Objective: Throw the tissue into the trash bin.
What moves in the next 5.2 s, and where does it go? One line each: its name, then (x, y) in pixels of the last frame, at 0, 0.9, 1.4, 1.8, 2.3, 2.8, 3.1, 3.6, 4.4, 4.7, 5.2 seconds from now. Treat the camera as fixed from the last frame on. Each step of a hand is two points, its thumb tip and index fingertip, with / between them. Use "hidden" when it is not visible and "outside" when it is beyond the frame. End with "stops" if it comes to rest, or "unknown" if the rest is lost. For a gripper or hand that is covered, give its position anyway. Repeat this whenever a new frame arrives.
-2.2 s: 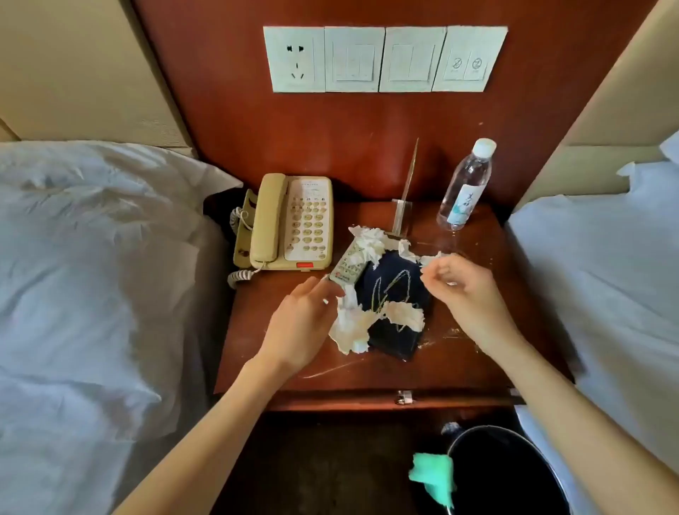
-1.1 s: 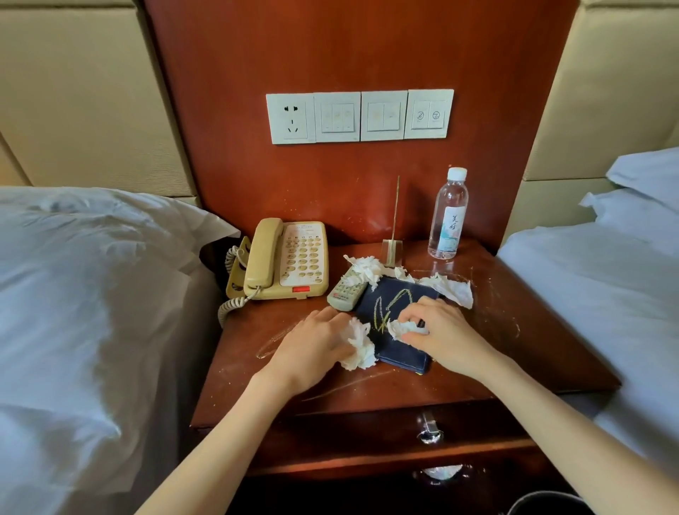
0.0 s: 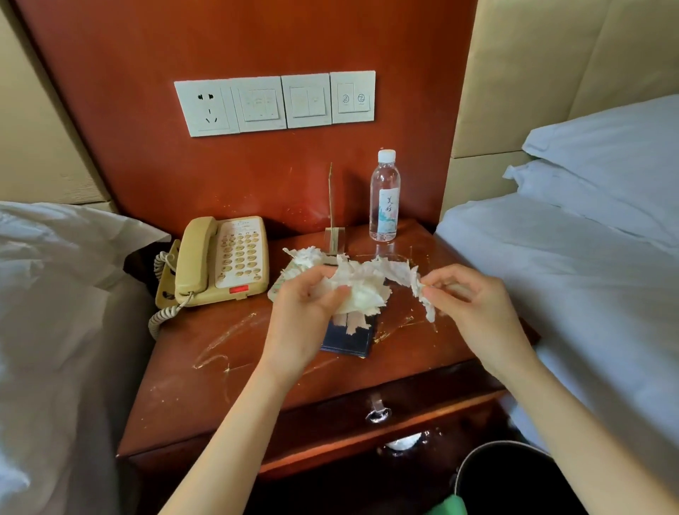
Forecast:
large torn white tissue: (359, 292) (521, 472) outside stops
small white tissue scrap: (421, 294) (592, 487) outside stops
crumpled white tissue: (304, 258) (304, 258) (304, 258) (304, 258) (304, 258) (320, 260) (322, 257) (310, 256) (325, 222) (401, 271) (528, 412)
long white tissue piece: (390, 269) (390, 269) (390, 269) (390, 269) (390, 269) (368, 263) (348, 263) (346, 262) (411, 258) (472, 293) (578, 434)
left hand: (346, 282)/(351, 280) (495, 472)/(507, 478) (490, 456)/(508, 455) (444, 372)/(463, 375) (315, 280)/(323, 278) (322, 275)/(324, 251) (310, 260)/(315, 251) (290, 248)/(296, 251) (310, 220)/(315, 225) (387, 272)/(395, 274) (522, 417)/(537, 423)
right hand: (422, 290)/(419, 285) (585, 473)/(586, 472) (574, 479)/(571, 473) (504, 385)/(500, 376) (399, 272)/(394, 272) (359, 262)/(359, 250) (348, 263)/(348, 261) (353, 257)/(359, 260) (414, 238)/(412, 238) (482, 284)/(489, 285) (589, 431)/(601, 433)

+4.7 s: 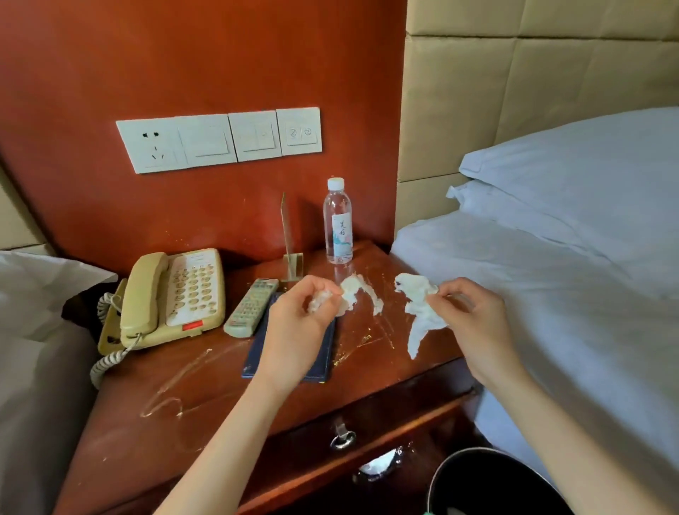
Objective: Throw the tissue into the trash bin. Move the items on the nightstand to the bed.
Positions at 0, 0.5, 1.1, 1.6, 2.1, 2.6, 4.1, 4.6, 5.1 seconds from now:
crumpled white tissue: (350, 293) (479, 416) outside outside outside hidden hidden hidden hidden
long white tissue piece: (419, 308) (528, 431) outside outside outside hidden hidden hidden hidden
dark blue folder with yellow scribble: (316, 356) (316, 356) (316, 356) (316, 356) (316, 356) (316, 356) (316, 356) (297, 337) (295, 312)
left hand: (337, 295)/(343, 297) (475, 423)/(486, 426) (493, 503)/(503, 492) (436, 432)/(456, 437) (344, 375)/(362, 376) (261, 334)/(275, 330) (254, 276)/(254, 275) (248, 319)/(249, 332) (264, 283)/(266, 292)
right hand: (426, 298)/(431, 299) (536, 428)/(543, 427) (557, 509)/(552, 496) (518, 467)/(513, 461) (419, 384)/(414, 377) (352, 305)/(344, 301) (284, 211)/(289, 225) (333, 327)/(310, 292) (339, 314)/(320, 278)

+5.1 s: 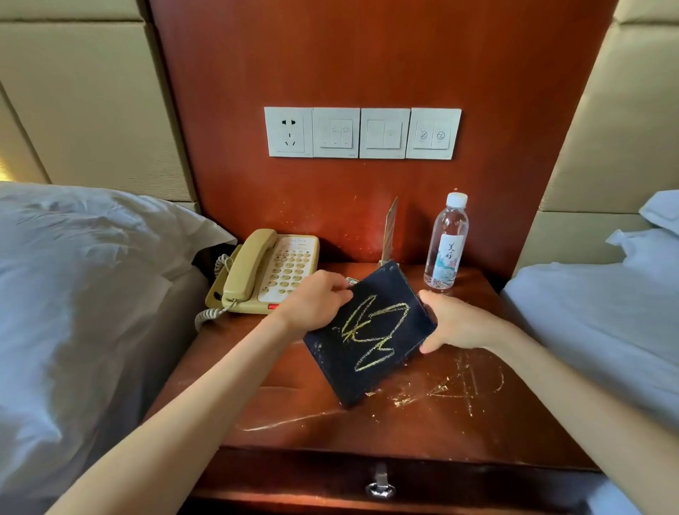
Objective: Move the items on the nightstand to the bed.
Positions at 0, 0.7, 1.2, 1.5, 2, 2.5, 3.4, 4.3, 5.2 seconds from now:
dark blue folder with yellow scribble: (369, 332) (379, 318) (468, 265) (572, 278) outside outside (678, 325) stops
beige remote control: (351, 281) (351, 281) (351, 281) (351, 281) (351, 281) (351, 281) (351, 281) (363, 288) (676, 296)
left hand: (347, 290)/(348, 298) (319, 274)/(321, 282) (383, 272)/(396, 265) (474, 266)/(480, 262) (563, 288)/(564, 285) (536, 275)/(543, 280) (333, 310)/(323, 284) (343, 307)/(340, 268) (449, 288)/(463, 295)
right hand: (417, 347)/(408, 300) (425, 315)/(415, 296) (506, 292)/(497, 281) (608, 309)/(598, 301) outside outside (401, 293)/(387, 279) (381, 303)/(377, 273) (646, 322)/outside

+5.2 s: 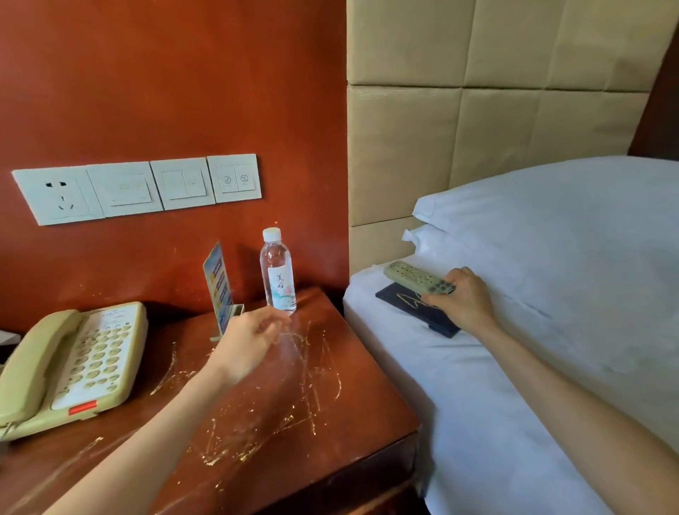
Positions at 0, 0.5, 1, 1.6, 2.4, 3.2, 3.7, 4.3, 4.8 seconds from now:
beige remote control: (418, 280) (421, 289) stops
clear water bottle with white cap: (278, 273) (278, 273) (278, 273) (278, 274) (339, 237) (395, 238) (404, 228) (460, 245) (456, 242)
left hand: (276, 320)/(289, 322) (257, 318)/(269, 321) (208, 315)/(223, 317) (182, 321)/(202, 321) (206, 306)/(223, 305) (239, 311)/(256, 310) (252, 308)/(269, 308) (298, 306)/(315, 307) (319, 302)/(336, 303)
right hand: (422, 299)/(442, 289) (424, 297)/(443, 288) (335, 272)/(332, 265) (261, 292)/(288, 261) (328, 255)/(345, 235) (383, 250)/(401, 238) (393, 242)/(411, 226) (441, 256)/(464, 248) (443, 263)/(468, 245)

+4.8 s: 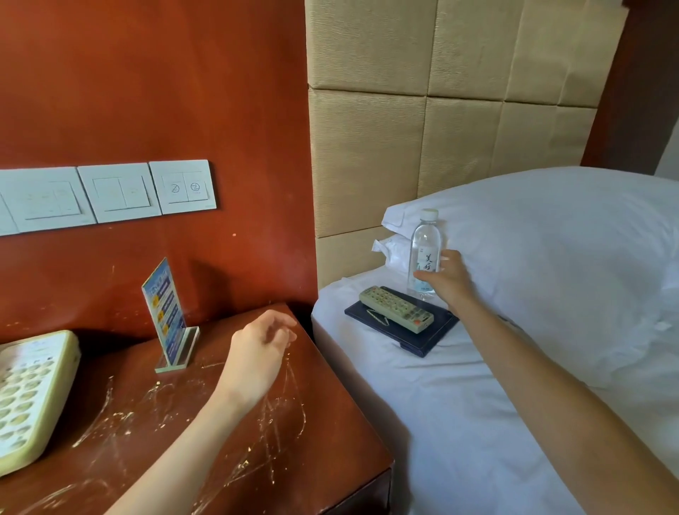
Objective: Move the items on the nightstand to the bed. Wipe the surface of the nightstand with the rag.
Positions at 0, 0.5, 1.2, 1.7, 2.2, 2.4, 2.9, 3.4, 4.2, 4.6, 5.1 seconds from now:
acrylic sign stand with printed card: (167, 313) (167, 313) (167, 313) (174, 313) (266, 282) (334, 273) (409, 290) (409, 297) stops
left hand: (278, 325)/(297, 325) (262, 320)/(279, 320) (121, 358)/(127, 342) (96, 368)/(103, 357) (208, 313)/(226, 324) (280, 293)/(292, 301) (361, 274)/(365, 294) (367, 277)/(367, 296) (239, 392)/(266, 397) (182, 416)/(204, 418) (229, 504)/(250, 509)
right hand: (413, 275)/(438, 255) (397, 272)/(397, 255) (181, 271)/(186, 289) (184, 273)/(189, 282) (307, 273)/(302, 284) (377, 275)/(369, 284) (438, 311)/(443, 325) (440, 305)/(451, 317) (358, 344)/(359, 354) (284, 372)/(274, 376) (312, 472)/(299, 480)

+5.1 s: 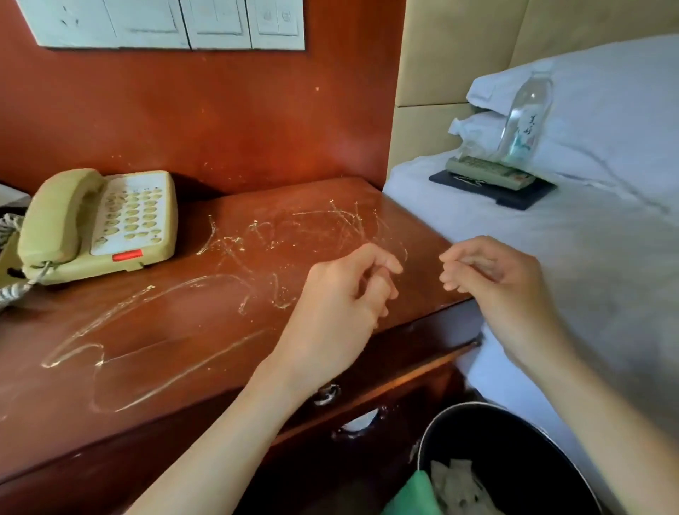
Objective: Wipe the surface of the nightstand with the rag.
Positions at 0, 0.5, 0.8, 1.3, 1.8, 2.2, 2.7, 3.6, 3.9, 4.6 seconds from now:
green rag: (415, 497) (415, 497) (415, 497) (415, 489) (467, 416) (423, 249) (373, 218) (325, 253) (342, 288) (339, 205)
left hand: (379, 270)/(401, 274) (397, 432)/(413, 437) (401, 508)/(401, 466) (407, 486)/(407, 498) (459, 375)/(451, 380) (364, 255)/(396, 219) (287, 241)/(322, 222) (198, 236)/(219, 242) (180, 237)/(202, 247) (168, 240)/(184, 246)
right hand: (442, 267)/(440, 262) (456, 462)/(453, 460) outside/(430, 481) (432, 507)/(428, 496) (462, 400)/(474, 409) (444, 213)/(407, 210) (352, 203)/(351, 182) (325, 249)/(305, 236) (335, 301)/(304, 283) (334, 198)/(332, 192)

